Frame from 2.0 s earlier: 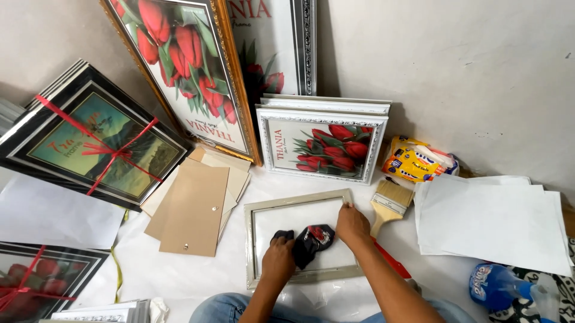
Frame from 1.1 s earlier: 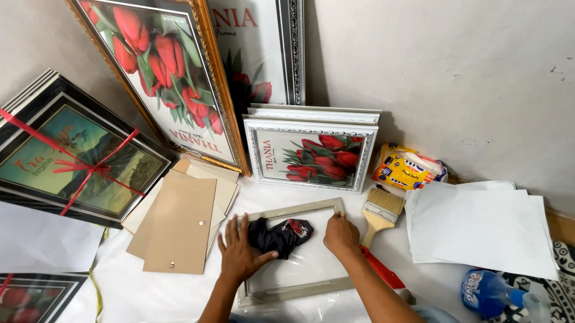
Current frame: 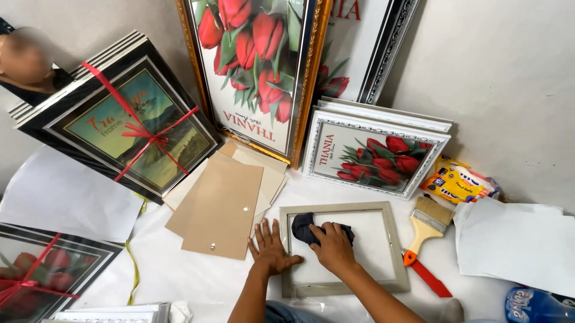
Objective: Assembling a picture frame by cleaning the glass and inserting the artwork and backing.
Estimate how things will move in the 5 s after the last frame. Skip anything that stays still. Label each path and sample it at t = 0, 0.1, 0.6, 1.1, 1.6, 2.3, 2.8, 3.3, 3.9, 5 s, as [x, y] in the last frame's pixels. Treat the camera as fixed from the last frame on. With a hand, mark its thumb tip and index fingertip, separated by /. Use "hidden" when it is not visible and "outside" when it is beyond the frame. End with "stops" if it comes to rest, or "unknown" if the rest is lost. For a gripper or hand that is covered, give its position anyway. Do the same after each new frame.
black cloth with red print: [319, 231] [321, 240] [320, 237] [331, 258] [334, 226] [356, 260] [357, 236] [360, 242] [362, 237] [403, 286]
left hand: [301, 260]/[273, 222] [300, 259]/[273, 222] [299, 251]/[273, 223] [303, 260]/[273, 223] [303, 265]/[273, 223] [303, 267]/[274, 221] [303, 268]/[274, 222] [294, 250]/[248, 239] stops
right hand: [313, 245]/[313, 227] [319, 255]/[315, 239] [318, 249]/[313, 236] [333, 269]/[322, 260] [334, 236]/[325, 228] [363, 272]/[348, 259] [357, 254]/[342, 226] [359, 256]/[347, 233] [363, 240]/[360, 226] [386, 271]/[391, 268]

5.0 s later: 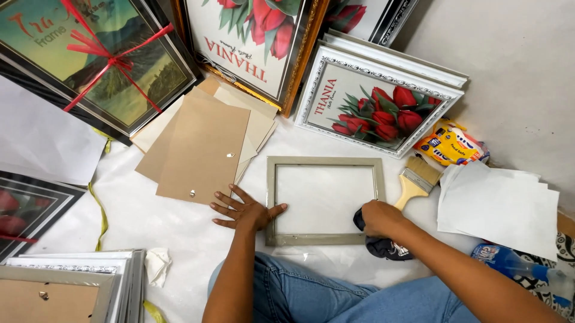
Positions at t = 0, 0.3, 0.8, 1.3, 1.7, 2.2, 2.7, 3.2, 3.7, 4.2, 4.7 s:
black cloth with red print: [381, 239] [352, 199] [323, 194] [370, 212] [301, 191] [331, 192] [342, 201] [298, 203] [365, 197] [303, 193] [321, 186]
right hand: [368, 225]/[373, 222] [348, 188]/[350, 184] [329, 199]/[316, 190] [368, 200]/[368, 189] [300, 190]/[298, 175] [330, 190]/[328, 175] [339, 196]/[344, 182] [300, 203]/[297, 186] [366, 193]/[365, 180] [304, 187]/[304, 172] [324, 186]/[321, 170]

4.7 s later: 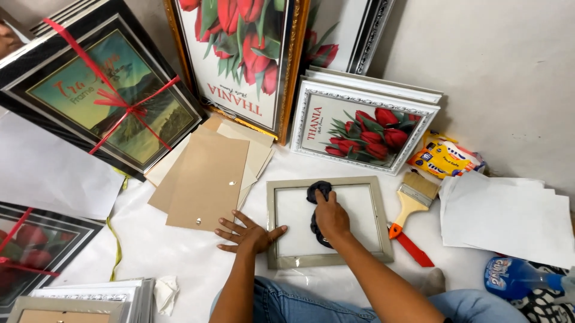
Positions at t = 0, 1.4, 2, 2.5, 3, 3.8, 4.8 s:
black cloth with red print: [320, 208] [351, 209] [311, 214] [328, 220] [347, 218] [349, 216] [330, 227]
right hand: [323, 207]/[319, 192] [351, 204]/[351, 188] [305, 214]/[312, 195] [329, 219]/[326, 203] [344, 214]/[344, 203] [351, 214]/[340, 201] [331, 231]/[318, 228]

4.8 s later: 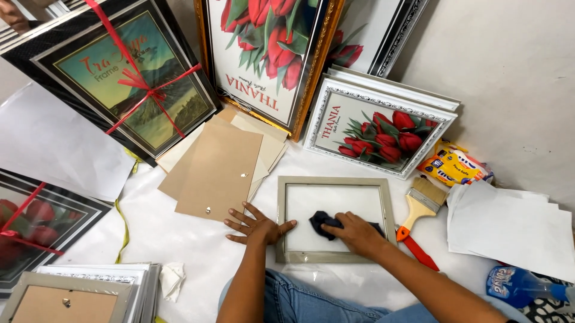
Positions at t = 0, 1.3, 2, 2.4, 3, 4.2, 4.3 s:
black cloth with red print: [338, 226] [352, 197] [341, 230] [334, 192] [333, 227] [326, 222] [330, 229]
right hand: [339, 231]/[325, 226] [346, 199]/[337, 189] [326, 237]/[321, 230] [317, 195]/[315, 189] [320, 244]/[309, 234] [311, 231]/[302, 230] [314, 238]/[307, 236]

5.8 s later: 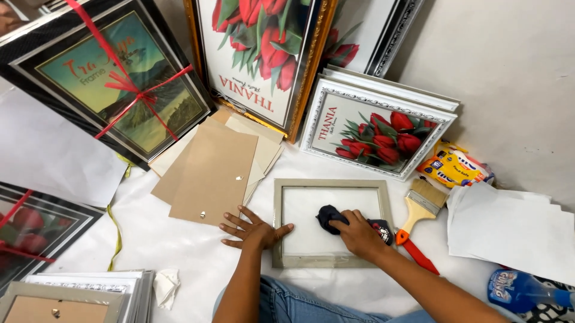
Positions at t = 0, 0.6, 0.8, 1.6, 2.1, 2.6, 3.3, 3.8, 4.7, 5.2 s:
black cloth with red print: [350, 225] [328, 200] [340, 222] [417, 252] [432, 255] stops
stack of brown backing boards and cream sheets: [214, 171] [214, 171] [214, 171] [214, 171] [214, 171] [214, 171] [214, 171] [214, 171] [202, 174] [203, 175]
left hand: [291, 222]/[240, 207] [291, 221]/[241, 205] [290, 222]/[240, 205] [288, 225]/[248, 202] [311, 283]/[300, 260] [309, 256]/[305, 250] [310, 247]/[298, 255] [256, 193]/[255, 188] [245, 196]/[246, 193] [242, 196]/[240, 189]
right hand: [342, 225]/[330, 222] [314, 202]/[304, 198] [339, 227]/[330, 224] [402, 238]/[410, 231] [368, 294]/[363, 266] [377, 256]/[375, 258] [381, 294]/[380, 293] [363, 274]/[365, 280] [355, 262]/[353, 262] [358, 261]/[352, 257]

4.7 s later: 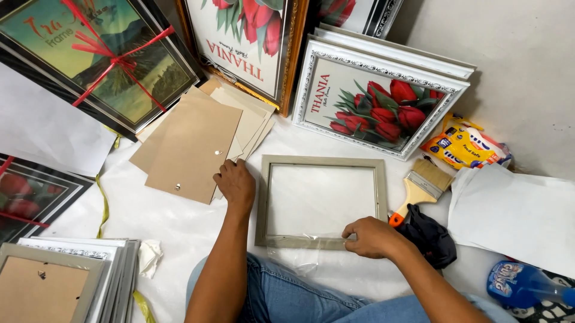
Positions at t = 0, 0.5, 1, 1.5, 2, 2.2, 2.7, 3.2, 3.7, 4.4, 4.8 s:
cream paper sheet: hidden hidden [248, 137] [248, 137] [251, 150] [249, 152] [353, 162] [364, 161] [325, 196] [323, 204] [323, 203]
stack of brown backing boards and cream sheets: [195, 146] [196, 147] [190, 146] [189, 145] [190, 151] [179, 159] [188, 157] stops
left hand: [239, 171]/[242, 167] [237, 170]/[235, 163] [218, 152]/[219, 154] [219, 161]/[217, 150] [228, 164]/[232, 166] [218, 163]/[217, 164] [337, 192]/[350, 193] [330, 196]/[336, 167] [274, 181]/[268, 178] [276, 197]/[263, 181] [284, 193]/[275, 162]
right hand: [349, 242]/[348, 242] [352, 241]/[348, 236] [350, 236]/[349, 229] [362, 225]/[361, 222] [343, 230]/[340, 226] [339, 231]/[336, 227] [415, 145]/[395, 148] [408, 166]/[410, 161] [369, 195]/[374, 186] [363, 208]/[372, 185] [356, 212]/[365, 178]

